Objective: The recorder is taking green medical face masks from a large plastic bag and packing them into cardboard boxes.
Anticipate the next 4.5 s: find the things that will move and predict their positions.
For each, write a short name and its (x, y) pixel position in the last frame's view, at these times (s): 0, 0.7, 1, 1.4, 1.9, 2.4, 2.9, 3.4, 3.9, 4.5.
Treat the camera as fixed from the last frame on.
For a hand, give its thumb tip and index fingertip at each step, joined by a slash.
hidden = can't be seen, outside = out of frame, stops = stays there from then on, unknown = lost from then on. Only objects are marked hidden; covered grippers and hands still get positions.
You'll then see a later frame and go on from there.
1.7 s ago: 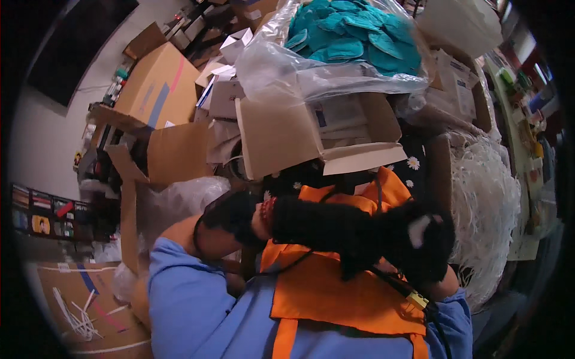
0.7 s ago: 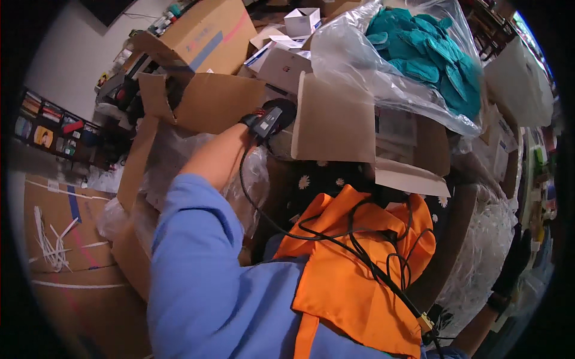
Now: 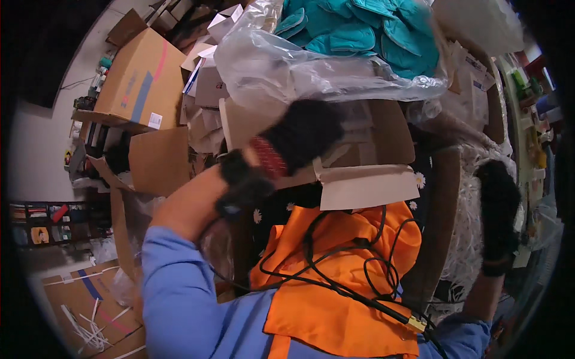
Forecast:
stack of clear plastic mask wrappers: (356, 126) (350, 122) (334, 79) (413, 110) (375, 227) (379, 222) (381, 224) (380, 221) (373, 230) (369, 234)
bunch of teal face masks: hidden hidden hidden (402, 116) (388, 234) (390, 241) (387, 242) (388, 233) (366, 260) (362, 257)
small open cardboard box: (346, 145) (350, 145) (350, 149) (342, 159) stops
left hand: (326, 123)/(326, 115) (341, 107)/(343, 93) (342, 99)/(354, 82) (377, 104)/(397, 80) (370, 194)/(379, 167) (356, 210)/(358, 184) (353, 219)/(358, 193) (350, 225)/(344, 196) (365, 236)/(362, 224) (359, 222)/(361, 218)
right hand: (484, 192)/(494, 170) (372, 196)/(376, 171) (374, 193)/(378, 171) (438, 157)/(462, 129) (419, 217)/(433, 195) (428, 227)/(431, 216) (426, 235)/(426, 219) (420, 232)/(428, 213) (378, 237)/(379, 227) (374, 237)/(372, 229)

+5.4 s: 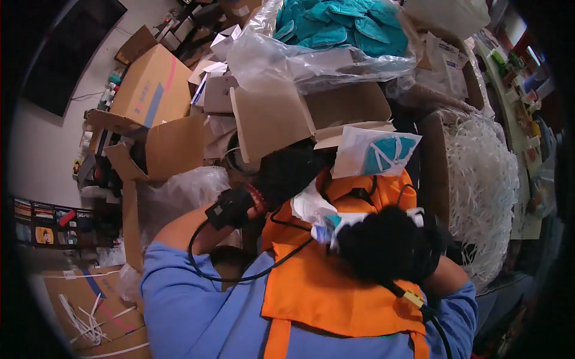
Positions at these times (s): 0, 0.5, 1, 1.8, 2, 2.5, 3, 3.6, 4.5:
stack of clear plastic mask wrappers: (341, 205) (359, 172) (370, 177) (366, 187) (365, 186) (360, 182) (351, 182) (378, 153) (379, 162)
bunch of teal face masks: (386, 155) (363, 186) (358, 195) (351, 209) (372, 207) (370, 193) (366, 180) (383, 163) (389, 172)
left hand: (325, 166)/(320, 153) (350, 154)/(344, 135) (356, 179)/(357, 174) (364, 174)/(365, 164) (365, 172)/(372, 161) (364, 159)/(366, 150) (334, 156)/(331, 136) (366, 170)/(362, 147) (335, 152)/(338, 141)
right hand: (347, 243)/(350, 231) (377, 151)/(383, 131) (370, 190)/(368, 182) (368, 203)/(375, 172) (382, 176)/(386, 146) (366, 193)/(367, 178) (381, 168)/(382, 170) (412, 148)/(443, 105) (399, 191)/(403, 173)

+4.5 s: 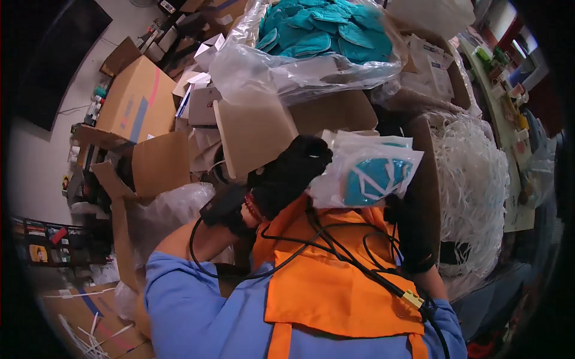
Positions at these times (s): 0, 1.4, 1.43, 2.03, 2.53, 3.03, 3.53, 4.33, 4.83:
stack of clear plastic mask wrappers: (367, 171) (340, 71) (340, 77) (328, 102) (335, 100) (338, 105) (336, 98) (346, 106) (344, 106)
bunch of teal face masks: (377, 180) (333, 76) (331, 80) (324, 114) (331, 103) (338, 114) (337, 113) (335, 119) (332, 125)
left hand: (322, 163)/(325, 152) (339, 93)/(305, 34) (341, 99)/(314, 46) (322, 104)/(315, 82) (321, 105)/(311, 74) (290, 98)/(286, 71) (328, 107)/(301, 67) (347, 104)/(345, 81) (345, 108)/(343, 83)
right hand: (389, 198)/(392, 179) (379, 88)/(376, 68) (374, 92)/(369, 73) (352, 111)/(350, 96) (372, 112)/(366, 104) (385, 109)/(378, 101) (379, 102)/(375, 96) (380, 98)/(374, 90) (360, 114)/(362, 107)

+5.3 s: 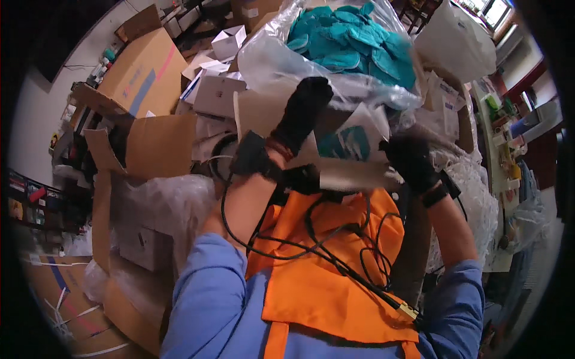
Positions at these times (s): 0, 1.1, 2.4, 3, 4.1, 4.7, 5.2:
stack of clear plastic mask wrappers: (359, 136) (405, 134) (400, 143) (419, 136) (413, 139) (451, 144) (448, 133)
bunch of teal face masks: (345, 144) (393, 126) (396, 132) (362, 110) (326, 148) (360, 96) (389, 160)
left hand: (324, 95)/(323, 83) (348, 121)/(343, 105) (366, 127)/(371, 112) (343, 117)/(338, 111) (377, 140)/(386, 125) (340, 105)/(339, 97) (374, 148)/(367, 120)
right hand: (386, 139)/(394, 143) (429, 161)/(437, 149) (427, 171)/(427, 160) (445, 167)/(444, 160) (432, 167)/(431, 159) (449, 178)/(459, 166) (449, 171)/(450, 158)

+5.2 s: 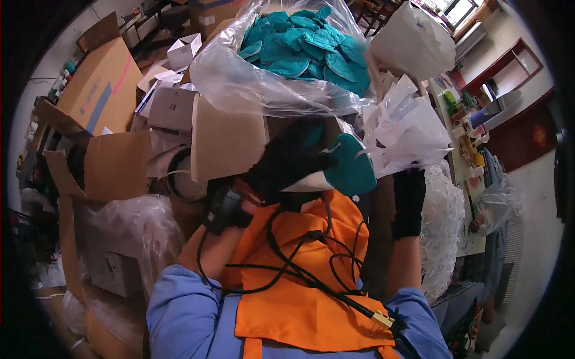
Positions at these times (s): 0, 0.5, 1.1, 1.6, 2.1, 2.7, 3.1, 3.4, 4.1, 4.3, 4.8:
stack of clear plastic mask wrappers: (407, 130) (430, 152) (415, 108) (404, 112) stops
bunch of teal face masks: (346, 163) (303, 121) (307, 153) (304, 185) (296, 189) (352, 139) (348, 124) (341, 120) (347, 134) (339, 125) (375, 133)
bunch of white elastic mask straps: hidden hidden (311, 140) (295, 167) (296, 173) (322, 169) (330, 171) (326, 163) (325, 170) (321, 166) (327, 171)
small open cardboard box: (283, 148) (283, 148) (283, 148) (291, 156) (297, 150) (285, 144) stops
left hand: (329, 153)/(320, 125) (288, 114)/(294, 106) (296, 139)/(299, 124) (304, 139)/(304, 132) (310, 130)/(311, 121) (330, 144)/(336, 129) (332, 154)/(332, 148) (316, 159)/(328, 144) (325, 145)/(325, 148) (318, 153)/(317, 145) (294, 143)/(295, 130)
right hand: (410, 167)/(410, 154) (427, 181)/(425, 174) (417, 129)/(418, 115) (338, 184)/(330, 173) (333, 181)/(332, 172) (372, 145)/(369, 137) (386, 135)/(372, 120) (364, 146)/(357, 135) (367, 151)/(367, 134) (351, 164)/(352, 149) (387, 144)/(380, 131)

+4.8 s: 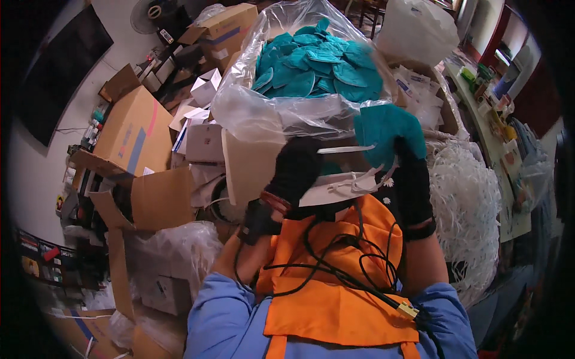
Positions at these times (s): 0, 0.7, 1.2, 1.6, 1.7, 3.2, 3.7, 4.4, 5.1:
bunch of teal face masks: (390, 136) (373, 147) (364, 169) (394, 152) (389, 143) (347, 86) (342, 80) stops
bunch of white elastic mask straps: (353, 180) (347, 198) (333, 195) (381, 211) (380, 200) (473, 151) (397, 129) (380, 148) (383, 159)
left hand: (321, 158)/(321, 147) (359, 191)/(361, 181) (333, 151)/(337, 162) (285, 124)/(301, 125) (313, 134)/(328, 139) (358, 125)/(360, 107) (363, 120)/(372, 110) (372, 175)/(381, 171) (369, 184)/(381, 169)
right hand: (403, 145)/(396, 133) (380, 162)/(378, 145) (352, 197)/(362, 175) (391, 177)/(394, 162) (385, 171)/(386, 156) (469, 154)/(465, 142) (393, 147)/(386, 132) (395, 120)/(381, 120) (397, 128)/(386, 117)

